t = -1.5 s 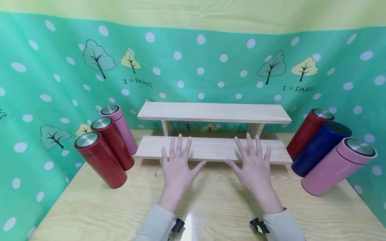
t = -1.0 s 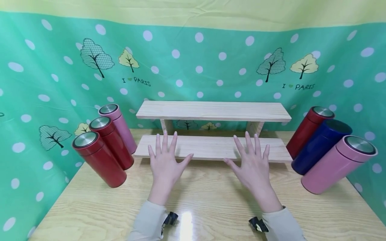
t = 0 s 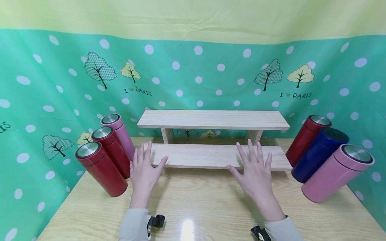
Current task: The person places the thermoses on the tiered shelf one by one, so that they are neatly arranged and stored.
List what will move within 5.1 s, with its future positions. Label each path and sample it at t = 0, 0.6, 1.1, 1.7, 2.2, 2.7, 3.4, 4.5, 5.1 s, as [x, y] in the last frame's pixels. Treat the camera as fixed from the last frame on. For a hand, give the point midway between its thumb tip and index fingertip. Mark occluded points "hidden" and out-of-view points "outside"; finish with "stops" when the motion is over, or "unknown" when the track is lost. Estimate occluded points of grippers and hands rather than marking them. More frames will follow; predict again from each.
left hand: [156, 150] [149, 152] [145, 152] stops

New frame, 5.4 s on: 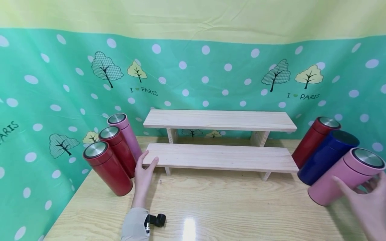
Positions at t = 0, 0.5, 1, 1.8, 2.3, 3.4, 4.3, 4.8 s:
pink thermos: [345, 177] [346, 175] [344, 163] [317, 140] [304, 125] [285, 105] [278, 92] [274, 91]
right hand: [353, 173] [354, 173] [352, 159] [325, 132] [312, 114] [293, 92] [285, 78] [280, 76]

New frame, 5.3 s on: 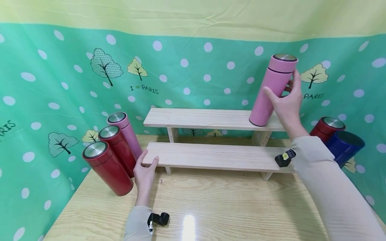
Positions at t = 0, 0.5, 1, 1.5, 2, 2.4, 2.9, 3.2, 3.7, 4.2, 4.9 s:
dark blue thermos: [343, 148] [343, 148] [343, 148] [343, 148] [343, 148] [343, 148] [343, 148] [343, 148] [343, 148] [343, 148] [332, 162]
right hand: [279, 75] [277, 76] [277, 81] [280, 100] [288, 126] [299, 141] [321, 155] [333, 160] [347, 166] [351, 166] [341, 157]

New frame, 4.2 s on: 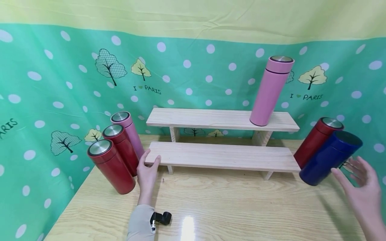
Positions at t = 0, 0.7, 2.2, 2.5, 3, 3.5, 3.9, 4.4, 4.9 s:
dark blue thermos: [330, 158] [331, 156] [327, 156] [330, 157] [339, 155] [342, 153] [339, 151] [329, 143] [319, 139]
right hand: [349, 165] [339, 156] [335, 157] [338, 157] [345, 158] [346, 154] [341, 153] [330, 149] [313, 143]

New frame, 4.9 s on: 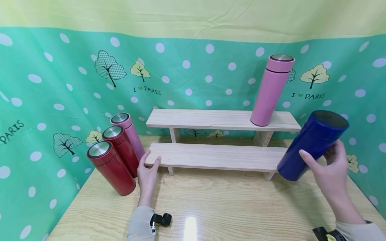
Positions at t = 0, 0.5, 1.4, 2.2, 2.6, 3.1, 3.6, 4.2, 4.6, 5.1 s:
dark blue thermos: [312, 145] [291, 141] [267, 135] [248, 126] [242, 118] [236, 107] [228, 98] [227, 89] stops
right hand: [315, 143] [293, 138] [267, 131] [248, 121] [243, 112] [235, 99] [228, 88] [226, 79] [230, 77] [227, 80]

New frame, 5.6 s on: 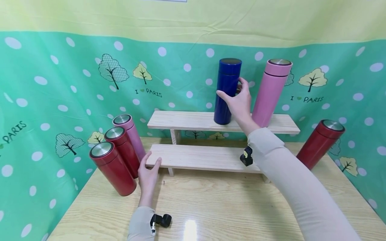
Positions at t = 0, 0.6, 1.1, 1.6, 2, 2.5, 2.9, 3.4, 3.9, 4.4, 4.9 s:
right hand: [227, 83] [227, 82] [234, 87] [246, 104] [264, 123] [282, 139] [296, 148] [315, 155] [325, 158] [329, 155] [326, 147]

